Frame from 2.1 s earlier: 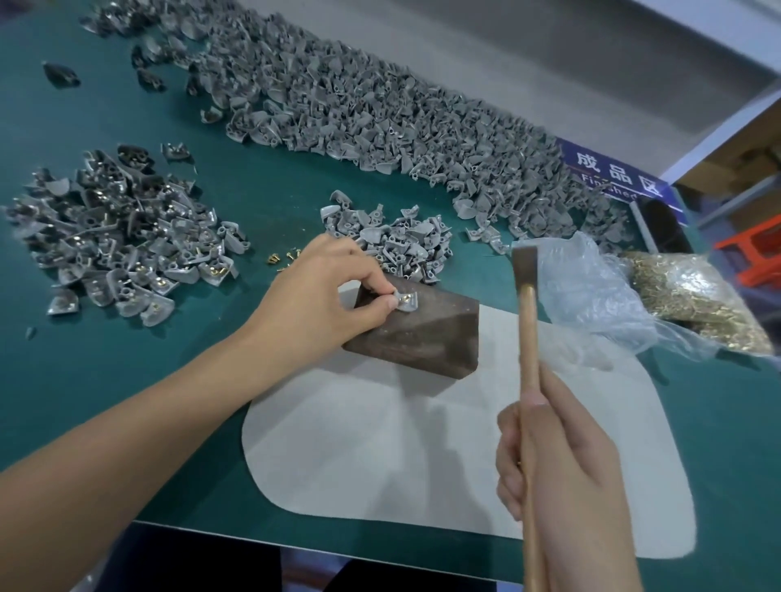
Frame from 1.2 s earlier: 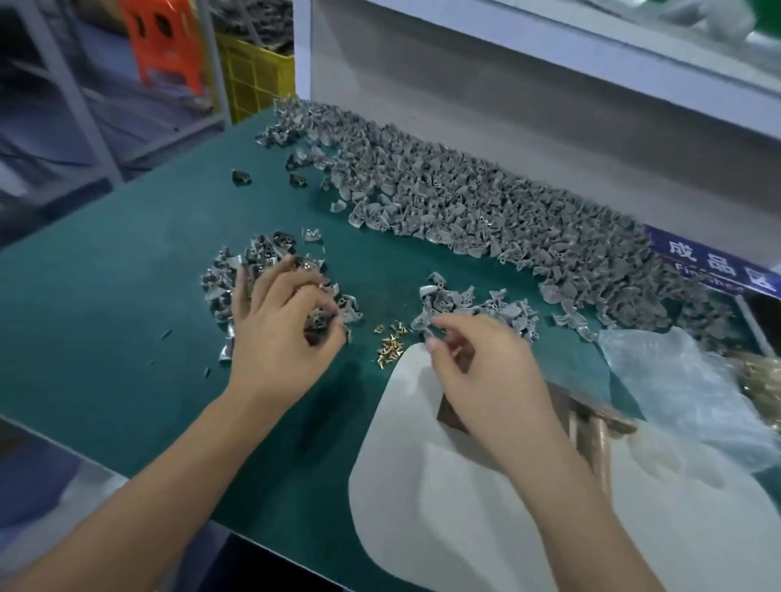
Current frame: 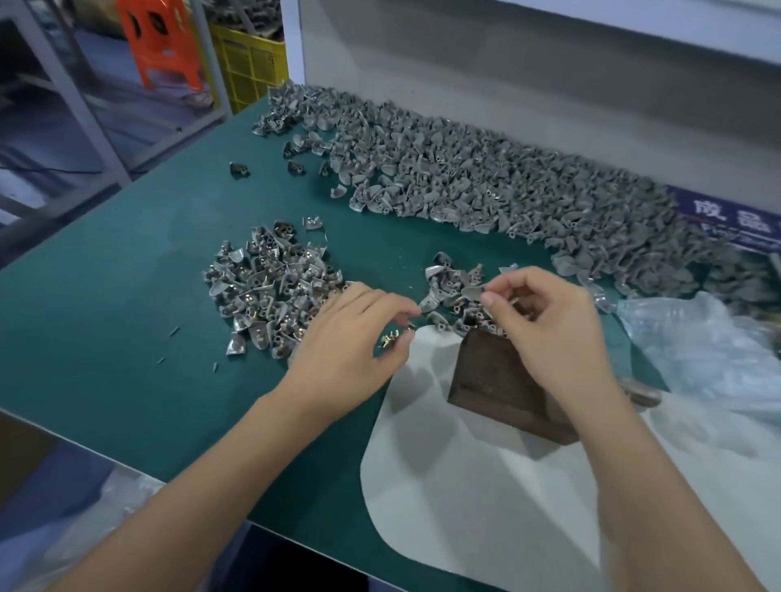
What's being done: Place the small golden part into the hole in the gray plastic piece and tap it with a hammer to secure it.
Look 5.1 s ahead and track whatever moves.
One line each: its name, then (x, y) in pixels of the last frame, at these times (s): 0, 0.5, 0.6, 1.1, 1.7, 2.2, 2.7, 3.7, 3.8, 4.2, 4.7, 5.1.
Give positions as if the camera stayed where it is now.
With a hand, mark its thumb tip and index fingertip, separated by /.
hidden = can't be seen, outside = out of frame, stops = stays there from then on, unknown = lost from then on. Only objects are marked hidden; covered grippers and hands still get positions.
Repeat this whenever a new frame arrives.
wooden-handled hammer: (626, 452) (626, 452) (626, 452) (626, 452) (626, 452) (626, 452) (626, 452) (626, 452) (626, 452) (626, 452) (626, 452) (623, 476)
gray plastic piece: hidden (448, 310) (468, 280) (520, 302) (519, 303) (511, 313) (514, 316) (516, 318) (516, 318) (517, 322) (519, 335) (525, 365)
small golden part: (484, 290) (528, 293) (573, 283) (541, 296) (542, 301) (519, 310) (523, 314) (522, 315) (523, 317) (523, 321) (522, 335) (526, 362)
left hand: (405, 331)/(410, 312) (447, 309)/(448, 301) (464, 287)/(469, 284) (514, 305)/(526, 286) (511, 307)/(514, 293) (505, 318)/(520, 302) (505, 322)/(515, 305) (507, 317)/(515, 303) (508, 320)/(515, 307) (508, 323)/(515, 314) (516, 337)/(522, 330) (513, 359)/(512, 358)
right hand: (482, 295)/(485, 296) (534, 297)/(537, 290) (581, 285)/(583, 280) (550, 299)/(549, 286) (549, 305)/(551, 285) (530, 315)/(529, 311) (532, 320)/(530, 313) (533, 323)/(532, 318) (533, 324)/(533, 322) (527, 331)/(527, 329) (593, 344)/(588, 332) (594, 449)/(630, 435)

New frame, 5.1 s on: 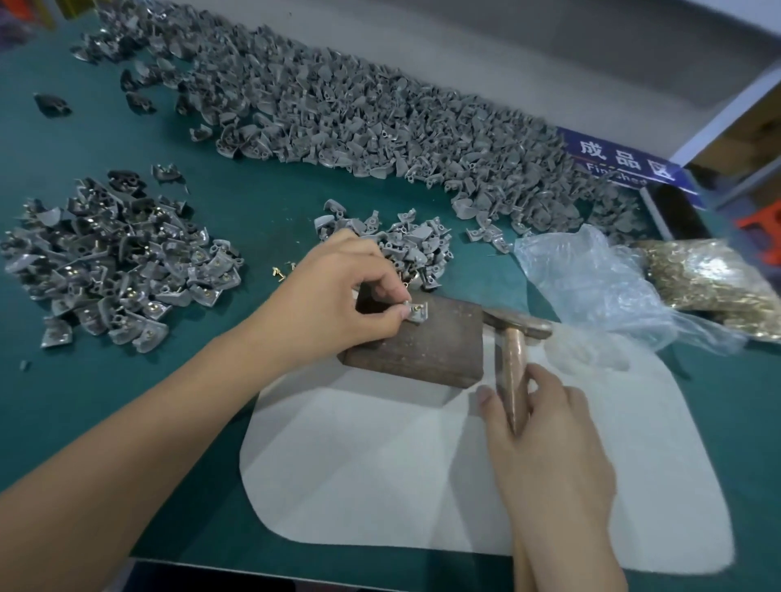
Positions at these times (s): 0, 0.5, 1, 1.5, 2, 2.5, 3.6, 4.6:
wooden-handled hammer: (517, 409) (531, 404) (469, 421) (478, 412) (476, 420) (473, 421) (462, 419) (488, 411)
right hand: (491, 388)/(525, 368) (538, 366)/(487, 336) (502, 405)/(476, 322) (486, 390)/(489, 325) (488, 392)/(478, 326) (475, 394)/(462, 335) (488, 389)/(471, 323) (506, 398)/(486, 323)

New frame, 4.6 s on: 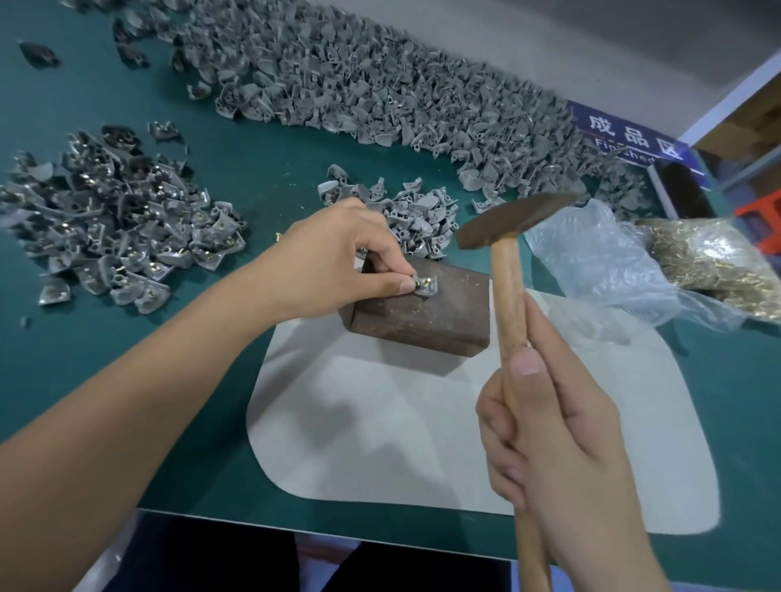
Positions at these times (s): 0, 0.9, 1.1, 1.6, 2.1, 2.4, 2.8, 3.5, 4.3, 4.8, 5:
wooden-handled hammer: (514, 348) (490, 364) (544, 347) (480, 367) (489, 359) (487, 361) (504, 354) (533, 376) (506, 441) stops
gray plastic piece: (425, 286) (423, 285) (424, 284) (423, 287) (425, 285) (424, 286) (424, 285) (373, 227) (246, 258) (254, 260) (254, 260)
small golden part: hidden hidden hidden hidden hidden hidden hidden hidden hidden (316, 178) (380, 193)
left hand: (413, 286)/(409, 280) (413, 282)/(408, 278) (414, 283)/(409, 278) (412, 283)/(404, 280) (413, 283)/(408, 279) (413, 283)/(408, 278) (412, 282)/(407, 277) (370, 226)/(365, 226) (219, 240)/(209, 229) (223, 225)/(223, 211) (281, 185)/(287, 165)
right hand: (516, 355)/(498, 282) (500, 353)/(484, 292) (545, 331)/(534, 273) (493, 356)/(475, 295) (500, 348)/(487, 290) (503, 347)/(483, 291) (510, 341)/(496, 285) (525, 364)/(510, 329) (275, 220)/(273, 220) (321, 184)/(320, 192) (387, 200)/(385, 196)

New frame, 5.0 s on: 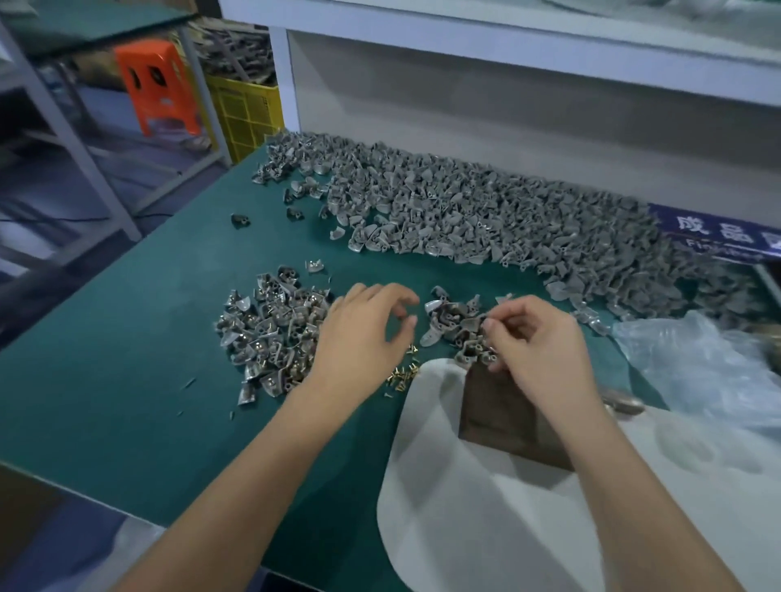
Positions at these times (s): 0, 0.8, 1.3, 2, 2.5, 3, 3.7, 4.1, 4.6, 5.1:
gray plastic piece: hidden (446, 298) (527, 336) (523, 352) (523, 357) (523, 365) (520, 371) (521, 375) (524, 371) (528, 377)
small golden part: (484, 320) (521, 359) (539, 348) (529, 352) (529, 358) (527, 364) (525, 371) (526, 373) (527, 370) (536, 376)
left hand: (409, 316)/(413, 300) (447, 305)/(444, 286) (524, 346)/(532, 320) (516, 358)/(526, 343) (516, 361)/(527, 343) (517, 368)/(519, 356) (516, 373)/(518, 362) (516, 377)/(519, 364) (519, 376)/(523, 359) (521, 382)/(529, 366)
right hand: (490, 324)/(489, 324) (528, 360)/(522, 352) (547, 347)/(543, 347) (542, 354)/(538, 348) (540, 362)/(538, 361) (541, 370)/(537, 369) (533, 376)/(529, 372) (536, 378)/(531, 374) (536, 375)/(533, 373) (537, 384)/(533, 382)

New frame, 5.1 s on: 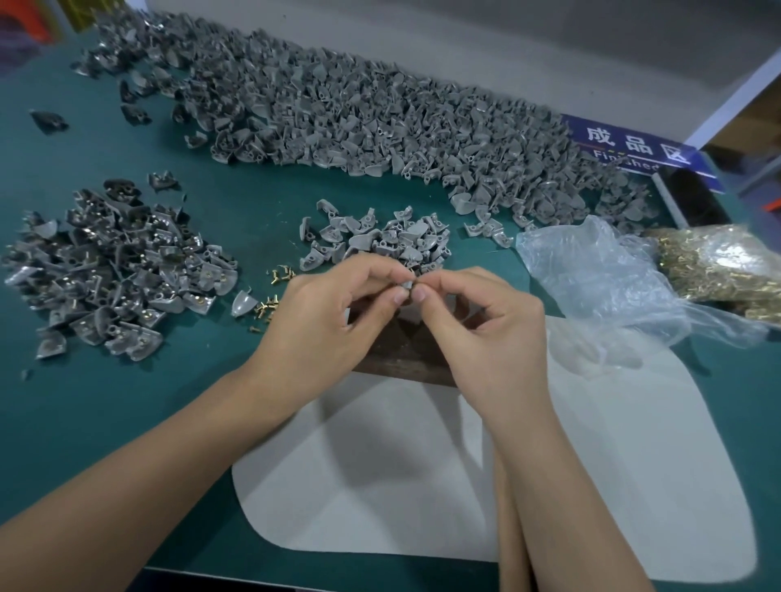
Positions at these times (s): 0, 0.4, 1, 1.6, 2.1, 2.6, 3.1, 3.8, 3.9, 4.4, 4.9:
wooden-handled hammer: (503, 476) (503, 476) (533, 401) (476, 411) (475, 402) (494, 400) (496, 399) (524, 462) (525, 478) hidden hidden
gray plastic piece: (406, 287) (406, 284) (414, 309) (415, 314) (415, 312) (413, 311) (413, 313) (393, 283) (396, 277) (383, 263) (386, 274)
small golden part: (415, 284) (413, 284) (416, 307) (415, 311) (415, 309) (412, 309) (413, 310) (396, 280) (400, 275) (391, 260) (399, 263)
left hand: (400, 293)/(407, 274) (403, 290)/(407, 277) (398, 311)/(400, 306) (403, 313)/(403, 308) (403, 308)/(399, 306) (404, 307)/(398, 305) (405, 308)/(401, 305) (389, 282)/(391, 279) (389, 280)/(387, 276) (377, 268)/(377, 258) (380, 276)/(382, 267)
right hand: (418, 295)/(411, 291) (491, 267)/(487, 278) (527, 396)/(522, 401) (492, 390)/(482, 321) (495, 384)/(489, 317) (512, 411)/(505, 319) (508, 387)/(510, 320) (507, 351)/(509, 324) (461, 299)/(458, 273) (405, 259)/(396, 248) (398, 285)/(395, 276)

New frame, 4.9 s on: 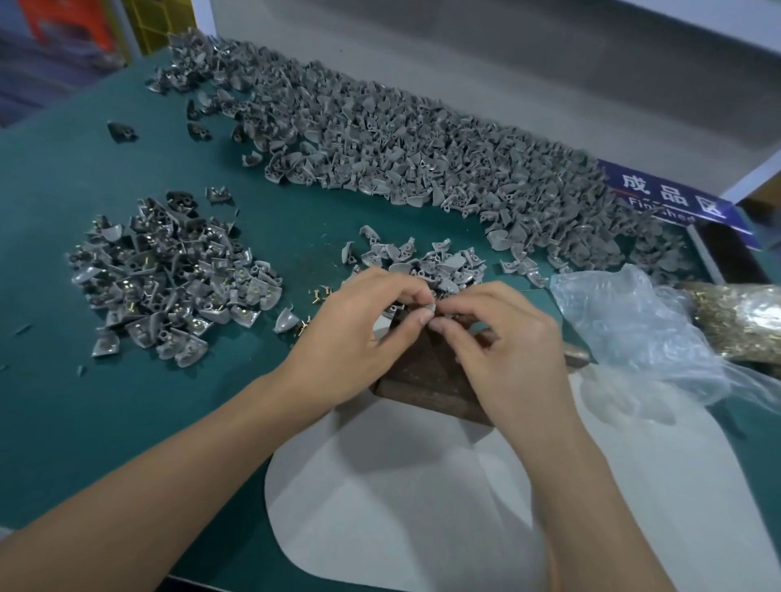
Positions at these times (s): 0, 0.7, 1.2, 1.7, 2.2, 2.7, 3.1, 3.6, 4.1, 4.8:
gray plastic piece: (431, 309) (428, 304) (433, 305) (438, 302) (439, 294) (439, 299) (439, 299) (440, 302) (440, 301) (437, 296)
left hand: (425, 310)/(428, 302) (423, 296)/(423, 288) (426, 304)/(437, 291) (427, 301)/(436, 288) (426, 305)/(443, 269) (428, 296)/(443, 277) stops
right hand: (440, 320)/(438, 310) (450, 311)/(460, 306) (451, 305)/(446, 300) (454, 308)/(454, 312) (457, 305)/(454, 301) (458, 306)/(454, 299) (455, 306)/(449, 301) (453, 305)/(450, 303) (453, 305)/(447, 305) (450, 302)/(443, 300)

